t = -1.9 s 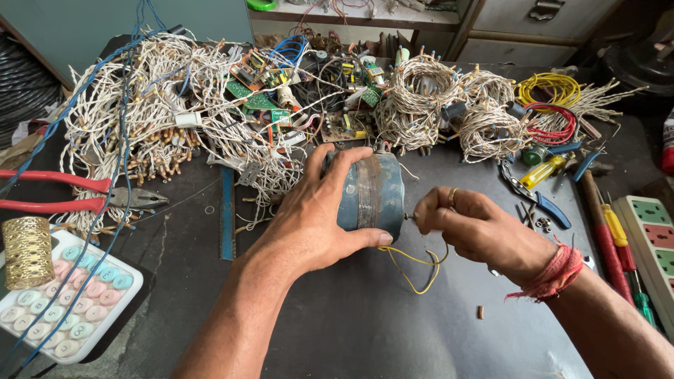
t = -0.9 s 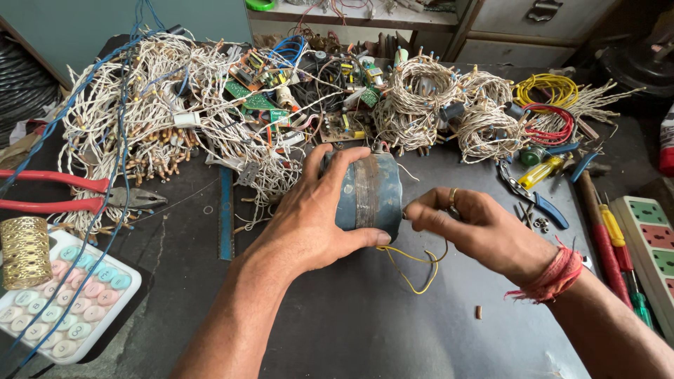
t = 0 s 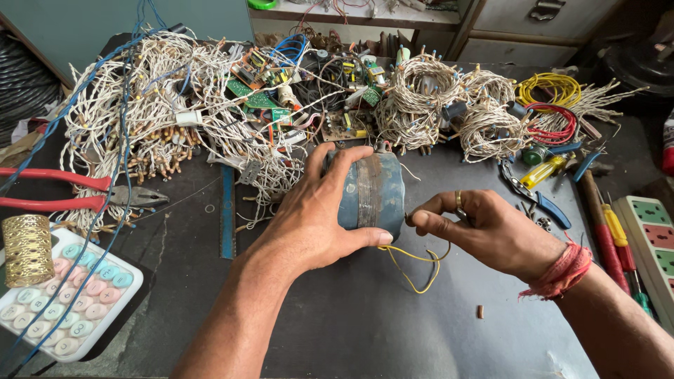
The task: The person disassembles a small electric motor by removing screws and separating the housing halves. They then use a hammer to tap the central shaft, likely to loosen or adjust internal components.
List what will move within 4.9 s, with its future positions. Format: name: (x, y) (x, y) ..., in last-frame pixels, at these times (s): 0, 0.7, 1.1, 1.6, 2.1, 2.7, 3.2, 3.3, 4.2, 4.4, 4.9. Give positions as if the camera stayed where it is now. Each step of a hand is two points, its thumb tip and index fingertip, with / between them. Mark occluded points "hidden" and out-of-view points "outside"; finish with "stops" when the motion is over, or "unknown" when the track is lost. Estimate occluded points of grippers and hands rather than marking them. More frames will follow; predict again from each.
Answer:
right hand: (419, 222)/(415, 223) (417, 229)/(419, 223) (415, 228)/(420, 222) (418, 229)/(412, 216) (418, 231)/(412, 214) (417, 230)/(410, 217) (416, 232)/(414, 216) (416, 230)/(417, 216) (419, 234)/(421, 219) (417, 239)/(416, 213) (418, 233)/(421, 215)

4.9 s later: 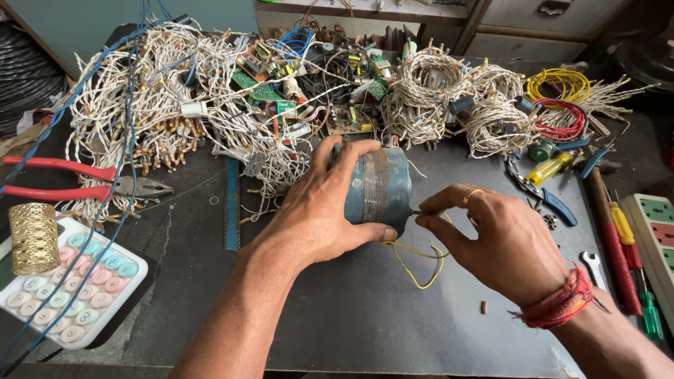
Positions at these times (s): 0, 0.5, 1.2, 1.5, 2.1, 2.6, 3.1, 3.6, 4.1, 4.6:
small silver wrench: hidden hidden (494, 238) (495, 238) (495, 237) (487, 235) (479, 233) (471, 232) hidden hidden
right hand: (423, 224)/(426, 207) (424, 220)/(424, 209) (430, 214)/(427, 224) (431, 216)/(426, 221) (436, 220)/(431, 223) (488, 216)/(490, 207) (441, 199)/(438, 198) (414, 222)/(412, 221) (491, 218)/(498, 215) (488, 224)/(499, 218)

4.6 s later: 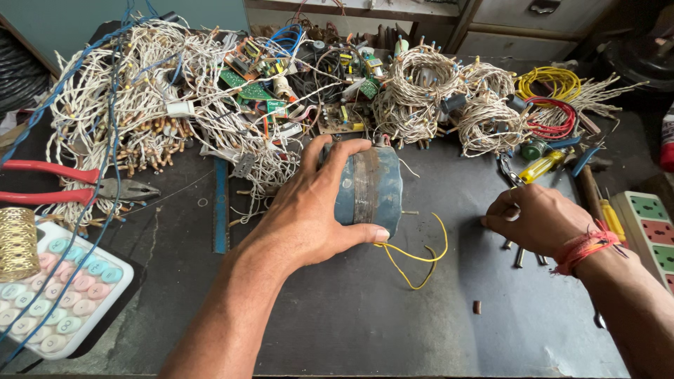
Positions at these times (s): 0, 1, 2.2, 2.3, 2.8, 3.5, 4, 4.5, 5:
small silver wrench: hidden hidden (461, 226) (457, 226) (449, 223) (476, 210) (491, 247) stops
larger silver wrench: (599, 319) (599, 319) (599, 319) (599, 319) (599, 319) (599, 319) (599, 319) (597, 286) (535, 166)
left hand: (381, 244)/(362, 141) (381, 240)/(341, 116) (331, 218)/(317, 198) (332, 215)/(320, 197) (334, 216)/(321, 204) (335, 212)/(318, 206) stops
right hand: (484, 223)/(495, 218) (495, 204)/(495, 199) (417, 229)/(407, 218) (417, 228)/(405, 220) (414, 221)/(411, 234) (446, 214)/(447, 217) (531, 228)/(546, 223) (566, 274)/(597, 251) (547, 187)/(522, 189)

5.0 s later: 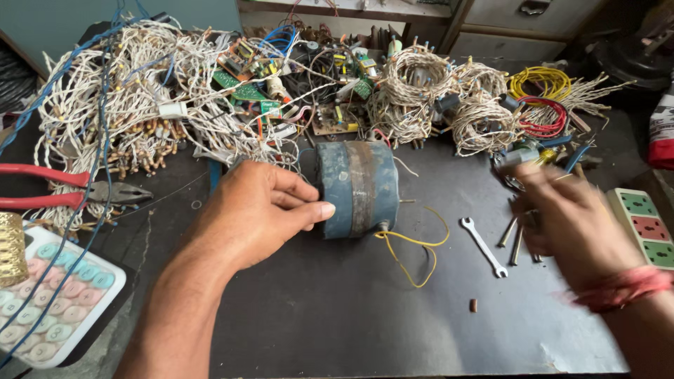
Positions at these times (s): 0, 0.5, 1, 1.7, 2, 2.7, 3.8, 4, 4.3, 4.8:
blue motor end cap: (335, 189) (332, 191) (334, 190) (335, 192) (335, 193) (336, 192) (331, 175) (336, 174) (343, 198) (343, 198)
larger silver wrench: (520, 163) (520, 206) (433, 197) (460, 204) (487, 249) stops
long metal bolt: (408, 201) (408, 201) hidden hidden hidden (309, 213) (415, 184) (429, 177) hidden hidden
left hand: (333, 211)/(314, 204) (329, 211)/(310, 206) (331, 212)/(314, 206) (327, 214)/(312, 205) (325, 215)/(310, 207) (296, 211)/(289, 224) (366, 200)/(356, 197) (385, 225)/(375, 205) (368, 240)/(355, 155) (362, 248)/(352, 139)
right hand: (535, 185)/(512, 187) (484, 241)/(481, 223) (437, 255)/(425, 236) (474, 239)/(475, 231) (485, 257)/(491, 235) (377, 236)/(378, 168) (381, 228)/(375, 166) (427, 174)/(388, 178) (511, 189)/(531, 217) (497, 220)/(529, 224)

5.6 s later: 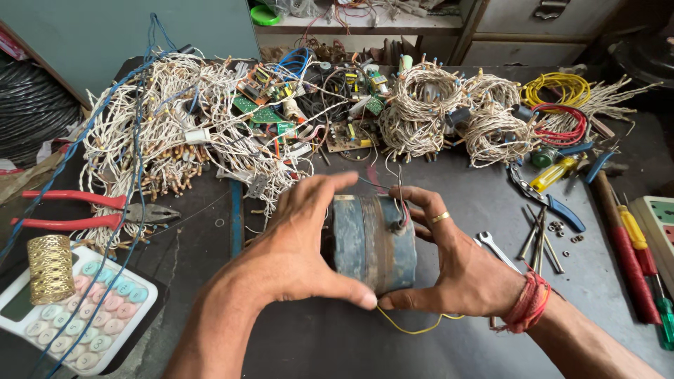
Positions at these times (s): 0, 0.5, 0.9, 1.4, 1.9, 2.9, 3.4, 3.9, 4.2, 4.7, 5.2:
blue electric motor: (375, 242) (376, 242) (379, 236) (427, 225) (429, 227) (433, 232) (430, 236) (428, 242) (428, 232) (427, 238) (430, 248)
blue motor end cap: (349, 240) (347, 240) (351, 236) (398, 223) (382, 227) (384, 232) (378, 235) (378, 246) (380, 232) (377, 239) (382, 248)
left hand: (363, 301)/(351, 174) (364, 306)/(348, 190) (369, 306)/(354, 187) (411, 289)/(394, 171) (394, 291)/(391, 178) (392, 296)/(384, 182) (391, 303)/(375, 173) (377, 309)/(370, 189) (376, 284)/(379, 171) (368, 295)/(365, 189) (377, 303)/(379, 185)
right hand: (386, 309)/(397, 186) (376, 312)/(421, 169) (388, 287)/(389, 192) (429, 278)/(424, 174) (431, 288)/(422, 184) (434, 292)/(421, 180) (426, 298)/(433, 180) (426, 313)/(424, 190) (423, 281)/(442, 179) (426, 295)/(434, 192) (428, 315)/(433, 190)

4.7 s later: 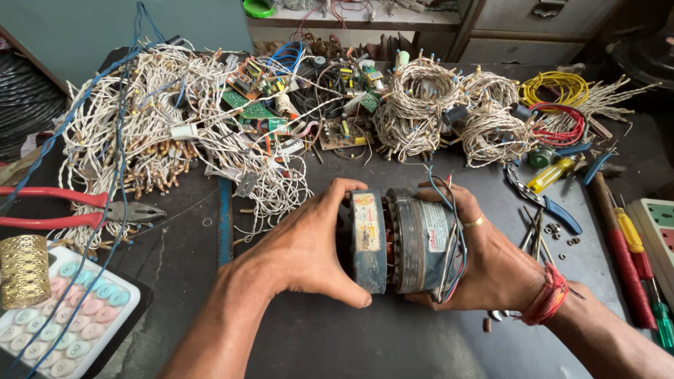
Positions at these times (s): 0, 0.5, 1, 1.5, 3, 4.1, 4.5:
blue electric motor: (419, 241) (422, 251) (416, 253) (413, 250) (392, 198) (371, 224) (378, 223)
blue motor end cap: (368, 241) (373, 250) (360, 253) (354, 252) (423, 228) (391, 254) (393, 257)
left hand: (357, 300)/(357, 189) (367, 308)/(371, 185) (353, 316)/(359, 210) (351, 316)/(359, 215) (403, 222)/(348, 253) (404, 174)/(386, 181) (414, 191)/(395, 187)
right hand: (417, 300)/(427, 194) (420, 320)/(427, 192) (421, 316)/(417, 192) (432, 316)/(413, 191) (462, 186)/(444, 183) (413, 266)/(400, 302) (405, 289)/(412, 295)

